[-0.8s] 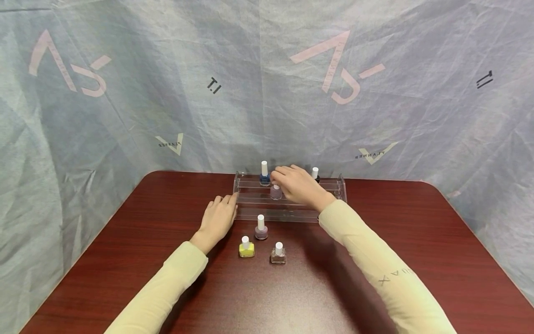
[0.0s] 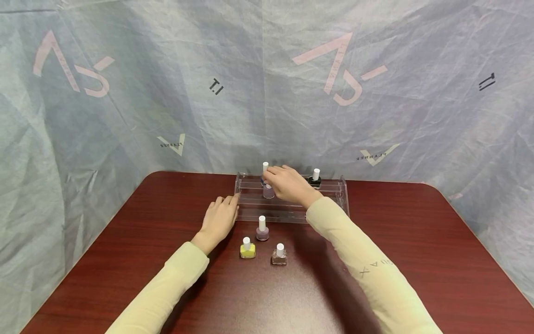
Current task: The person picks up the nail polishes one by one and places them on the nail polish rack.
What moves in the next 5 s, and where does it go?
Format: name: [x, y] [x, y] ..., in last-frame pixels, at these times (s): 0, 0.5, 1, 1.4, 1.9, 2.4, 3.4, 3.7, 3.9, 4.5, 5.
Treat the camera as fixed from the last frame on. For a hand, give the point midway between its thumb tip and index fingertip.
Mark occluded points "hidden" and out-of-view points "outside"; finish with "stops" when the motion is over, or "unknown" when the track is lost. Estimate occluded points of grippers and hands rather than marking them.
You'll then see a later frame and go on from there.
right hand: [267, 183] [264, 185] [262, 187] [262, 186] [262, 187] [261, 185] [264, 184] [266, 187] [267, 191] [267, 204] [262, 213]

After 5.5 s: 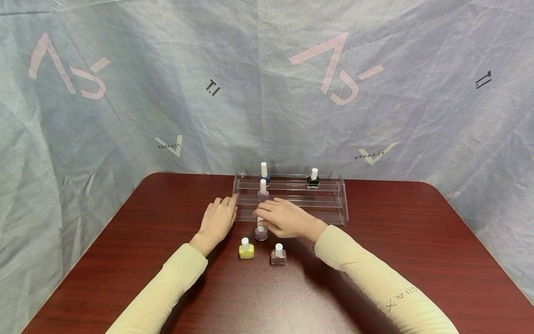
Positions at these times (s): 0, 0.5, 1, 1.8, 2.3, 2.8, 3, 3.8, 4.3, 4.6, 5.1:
purple nail polish bottle: [260, 231] [260, 231] [261, 231] [263, 229] [267, 224] [275, 218] [279, 215] [297, 208] [304, 200] [310, 195] [315, 191]
right hand: [257, 220] [257, 226] [258, 226] [261, 224] [265, 219] [273, 213] [277, 210] [299, 199] [307, 193] [312, 188] [318, 183]

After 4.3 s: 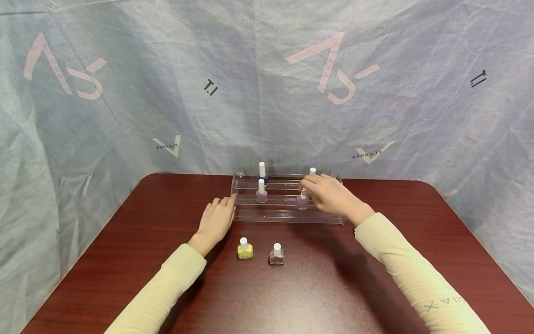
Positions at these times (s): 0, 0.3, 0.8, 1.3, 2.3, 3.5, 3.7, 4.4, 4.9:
purple nail polish bottle: [302, 199] [307, 194] [313, 190] [315, 191] [312, 194] stops
right hand: [305, 192] [310, 187] [316, 182] [318, 183] [316, 187] [312, 187] [311, 185] [311, 185] [310, 190]

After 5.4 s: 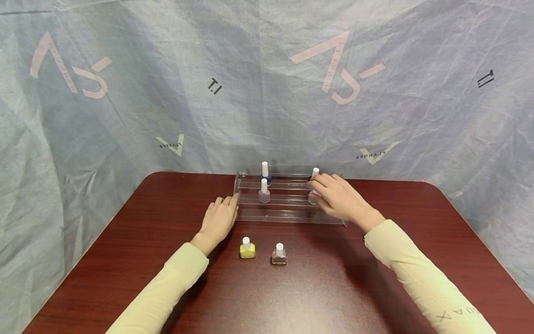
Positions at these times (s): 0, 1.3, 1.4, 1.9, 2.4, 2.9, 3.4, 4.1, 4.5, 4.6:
right hand: [311, 192] [293, 224] [292, 226] [286, 234] [281, 246] [277, 252] [280, 253] [281, 251] stops

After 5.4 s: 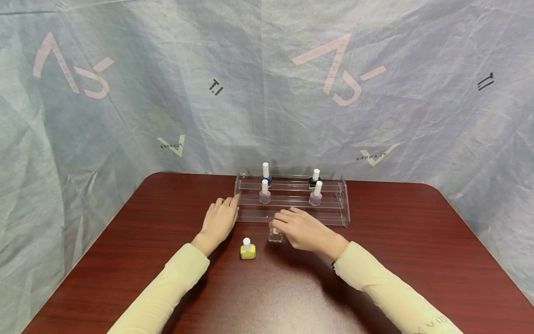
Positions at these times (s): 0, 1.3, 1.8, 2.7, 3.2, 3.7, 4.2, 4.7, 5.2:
brown square nail polish bottle: [275, 235] [269, 212] [266, 209] stops
right hand: [280, 227] [270, 208] [270, 203] [266, 206] stops

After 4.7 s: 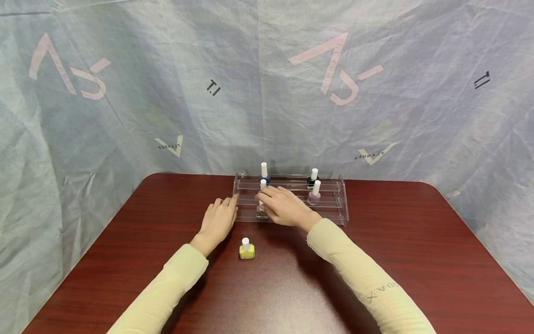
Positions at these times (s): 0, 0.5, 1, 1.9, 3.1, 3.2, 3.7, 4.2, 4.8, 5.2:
yellow nail polish bottle: [247, 250] [247, 250] [247, 250] [247, 250] [247, 250] [247, 251] [247, 251] [248, 250] [254, 246] [264, 243]
right hand: [260, 204] [261, 204] [261, 208] [254, 229] [246, 247] [246, 247] [248, 246] [250, 245] [257, 240] [267, 237]

